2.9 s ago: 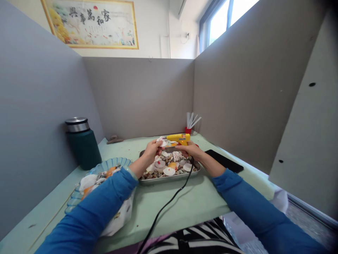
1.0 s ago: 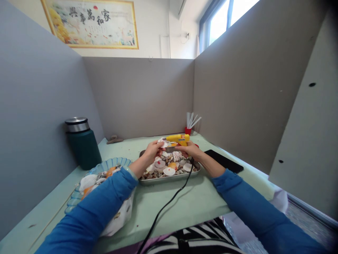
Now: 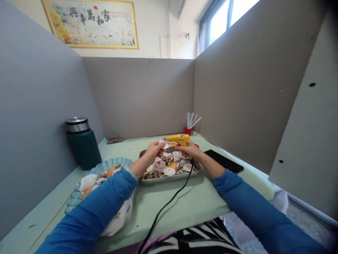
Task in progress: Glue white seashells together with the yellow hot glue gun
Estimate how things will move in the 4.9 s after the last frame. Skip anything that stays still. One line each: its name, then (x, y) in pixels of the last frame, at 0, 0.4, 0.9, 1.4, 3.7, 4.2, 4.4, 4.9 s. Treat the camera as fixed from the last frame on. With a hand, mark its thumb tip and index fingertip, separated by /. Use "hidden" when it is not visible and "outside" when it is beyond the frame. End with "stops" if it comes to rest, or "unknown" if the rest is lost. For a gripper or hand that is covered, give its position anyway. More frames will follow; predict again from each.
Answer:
yellow hot glue gun: (180, 139) (181, 138) (180, 138) (180, 138) (180, 138) (181, 137) (181, 137) (174, 147)
white seashell cluster: (165, 145) (163, 142) (164, 143) (165, 143) (168, 147) (168, 147) (167, 146) (159, 141)
left hand: (165, 144)/(164, 146) (164, 142)/(162, 144) (165, 142)/(162, 144) (165, 142)/(162, 144) (172, 143)/(170, 149) (172, 143)/(169, 148) (171, 142)/(168, 148) (162, 137)/(160, 144)

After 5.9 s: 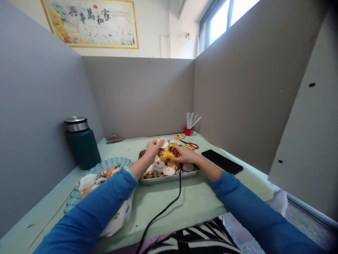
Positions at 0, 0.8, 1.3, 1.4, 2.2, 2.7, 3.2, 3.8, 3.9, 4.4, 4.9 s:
white seashell cluster: (163, 143) (165, 145) (167, 147) stops
left hand: (165, 139)/(163, 145) (167, 141)/(165, 146) (170, 142)/(167, 147) (171, 142)/(168, 147) (171, 142)/(168, 147) (170, 143)/(167, 144) (170, 145)/(167, 144) (170, 145)/(169, 144) stops
right hand: (171, 161)/(172, 152) (172, 146)/(170, 146) (172, 144)/(174, 149) (172, 144)/(175, 150) (172, 143)/(176, 150) (171, 146)/(176, 153) (171, 146)/(175, 153) (173, 144)/(177, 153) stops

